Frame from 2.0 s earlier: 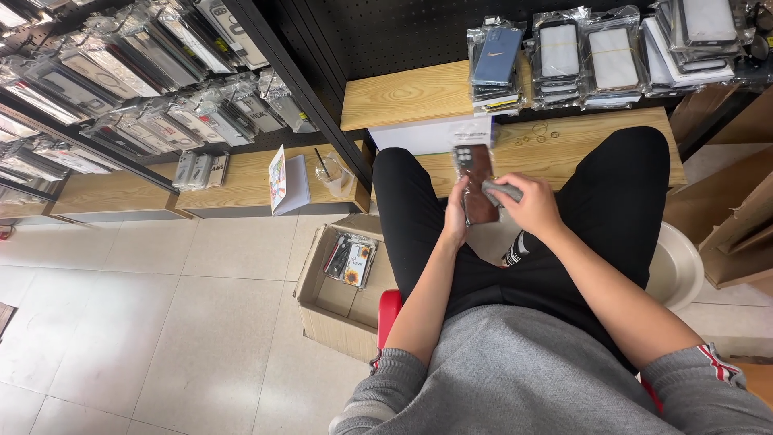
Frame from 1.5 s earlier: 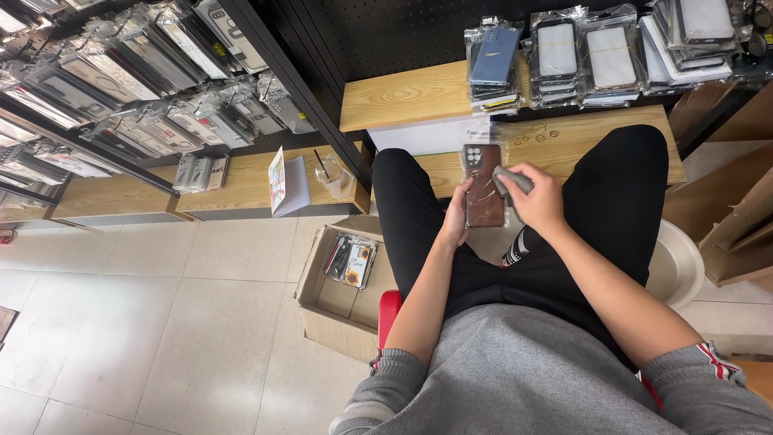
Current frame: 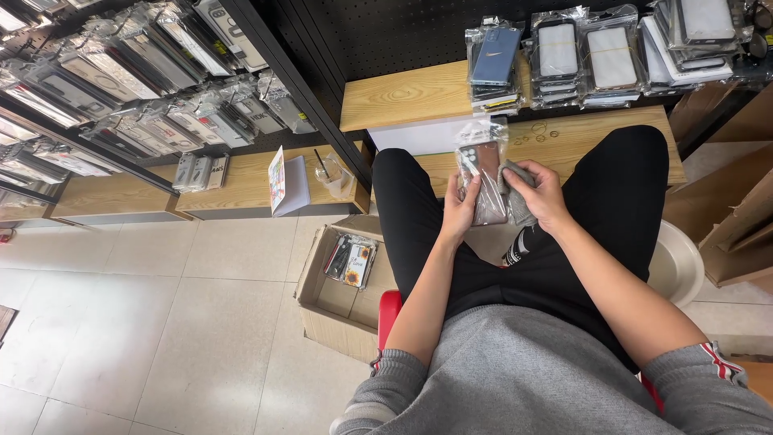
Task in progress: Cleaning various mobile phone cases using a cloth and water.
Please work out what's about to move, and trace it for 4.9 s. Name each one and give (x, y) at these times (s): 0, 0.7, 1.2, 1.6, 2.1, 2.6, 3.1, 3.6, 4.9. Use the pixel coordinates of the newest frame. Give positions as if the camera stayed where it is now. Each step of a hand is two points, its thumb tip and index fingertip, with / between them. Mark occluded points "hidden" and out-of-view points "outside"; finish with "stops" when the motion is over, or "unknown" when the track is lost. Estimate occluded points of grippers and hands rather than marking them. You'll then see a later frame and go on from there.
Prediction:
brown phone case in clear plastic bag: (484, 180) (492, 195) (492, 193) (498, 201) (488, 185) (466, 178) (484, 183) (498, 195) (499, 199)
gray cleaning cloth: (519, 184) (525, 183) (501, 193) (529, 175) (485, 208) (502, 197) (504, 189) (535, 168) (533, 169)
left hand: (481, 176)/(476, 169) (487, 190)/(497, 184) (476, 179)/(499, 185) (490, 185)/(508, 193) (469, 180)/(491, 185) (442, 170)/(476, 163) (462, 173)/(490, 176) (484, 178)/(511, 192) (489, 182)/(510, 195)
right hand: (501, 171)/(504, 169) (510, 166)/(515, 163) (486, 190)/(486, 184) (518, 166)/(523, 163) (474, 208)/(470, 202) (486, 199)/(485, 191) (495, 191)/(494, 183) (525, 162)/(530, 161) (523, 165)/(527, 161)

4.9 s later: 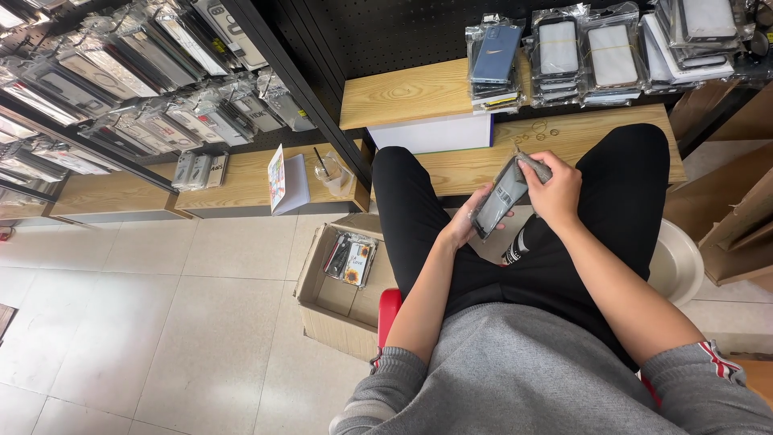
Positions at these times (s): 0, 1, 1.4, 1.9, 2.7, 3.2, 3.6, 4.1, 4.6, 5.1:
brown phone case in clear plastic bag: (500, 198) (479, 178) (387, 142) (385, 141) (379, 156) (397, 163) (415, 177) (399, 178) (368, 276) (382, 277)
gray cleaning cloth: (534, 168) (544, 165) (525, 133) (523, 134) (493, 146) (491, 159) (495, 172) (494, 177) (490, 179) (487, 182)
black phone case in bag with yellow labels: hidden hidden hidden (385, 89) (385, 89) (385, 100) (399, 111) (383, 114) (364, 234) (376, 246)
left hand: (490, 181)/(511, 194) (457, 169)/(493, 172) (357, 145)/(393, 123) (381, 142)/(371, 143) (384, 151)/(368, 166) (404, 168)/(388, 165) (422, 170)/(406, 172) (407, 169)/(401, 178) (373, 275)/(360, 270) (384, 274)/(369, 266)
right hand: (524, 164)/(529, 159) (562, 135)/(555, 141) (530, 112)/(528, 111) (528, 119)/(528, 121) (495, 135)/(494, 135) (493, 149)/(491, 148) (497, 162)/(497, 163) (496, 166)/(499, 167) (491, 169)/(495, 169) (489, 173)/(493, 172)

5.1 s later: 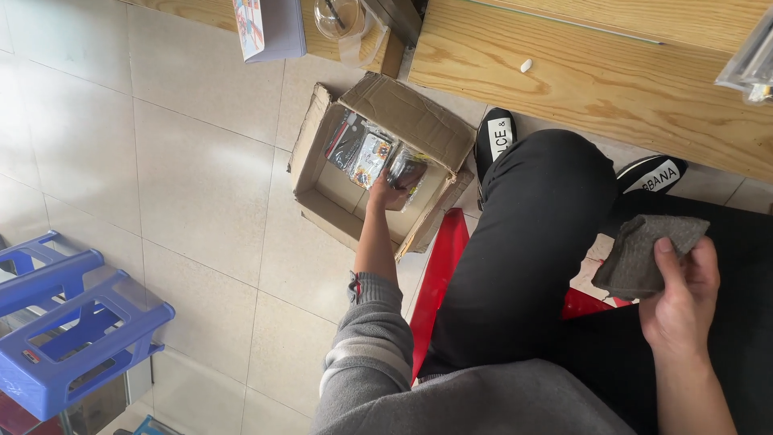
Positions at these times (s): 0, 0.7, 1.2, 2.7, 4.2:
brown phone case in clear plastic bag: (402, 176) (402, 168) (403, 171) (380, 181) hidden
gray cleaning cloth: (646, 254) (635, 250) (632, 251) (637, 244) (755, 378)
black phone case in bag with yellow labels: (406, 170) (405, 162) (408, 165) (386, 175) hidden
left hand: (408, 191)/(389, 167) (418, 183)/(390, 153) (415, 185)/(392, 145) (419, 199)/(419, 205) unknown
right hand: (663, 242)/(669, 237) (649, 239)/(655, 234) (647, 241)/(651, 232) (656, 231)/(655, 219) (718, 377)/(743, 373)

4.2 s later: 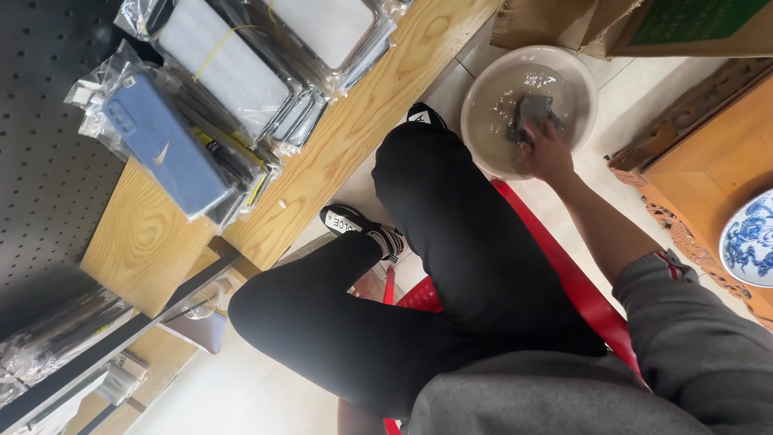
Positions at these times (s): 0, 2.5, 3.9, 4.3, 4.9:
gray cleaning cloth: (534, 116) (453, 118) (462, 104) (476, 108) (519, 94)
right hand: (526, 144)/(529, 122) (445, 124)/(443, 113) (462, 84)/(453, 91) (465, 100)/(474, 98) (526, 75)/(537, 82)

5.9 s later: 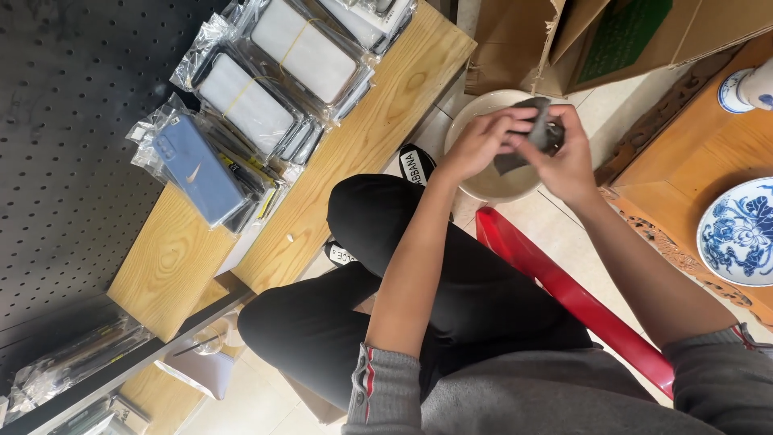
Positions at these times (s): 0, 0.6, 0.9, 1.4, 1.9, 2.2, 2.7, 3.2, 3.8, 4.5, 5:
gray cleaning cloth: (531, 134) (525, 135) (525, 137) (544, 153) (545, 154) (535, 150) (535, 154) (530, 148) (557, 166) (539, 151) (532, 155)
left hand: (514, 116)/(530, 112) (512, 157)/(509, 130) (541, 168)/(519, 123) (516, 148)/(544, 126) (540, 141)/(553, 130) (521, 144)/(527, 145) (521, 156)/(525, 160) (523, 156)/(521, 152) (542, 137)/(547, 141) (519, 151)/(527, 159) (518, 156)/(521, 161)
right hand: (515, 139)/(540, 116) (518, 142)/(524, 115) (530, 131)/(534, 112) (557, 142)/(524, 128) (531, 181)/(518, 161) (521, 175)/(520, 134) (540, 154)/(524, 112) (538, 162)/(515, 114) (545, 173)/(531, 166) (539, 159)/(524, 124) (534, 152)/(526, 123)

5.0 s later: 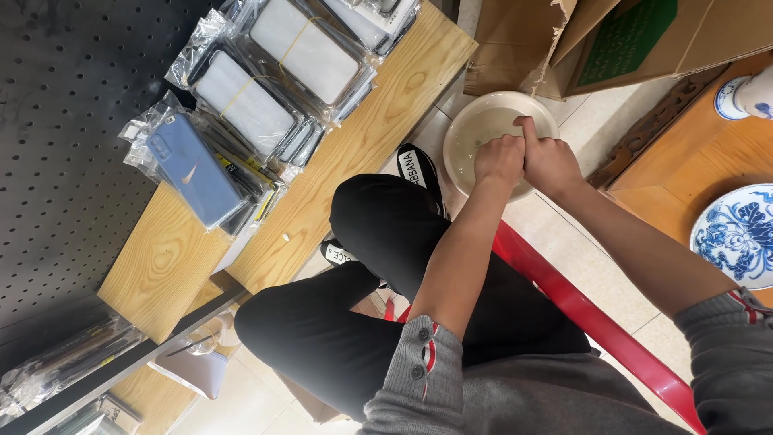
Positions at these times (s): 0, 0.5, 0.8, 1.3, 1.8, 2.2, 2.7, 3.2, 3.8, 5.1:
gray cleaning cloth: (524, 158) (526, 155) (540, 147) (537, 163) (522, 159) (521, 161) hidden hidden hidden hidden
left hand: (510, 159)/(513, 164) (513, 158)/(514, 159) (515, 148)/(517, 152) (523, 149)/(530, 155) (502, 153)/(509, 155) (502, 158)/(506, 164) (505, 164)/(507, 165) stops
right hand: (526, 156)/(519, 127) (522, 168)/(512, 124) (531, 170)/(513, 132) (523, 185)/(528, 179) (518, 173)/(506, 139) (521, 169)/(512, 138) stops

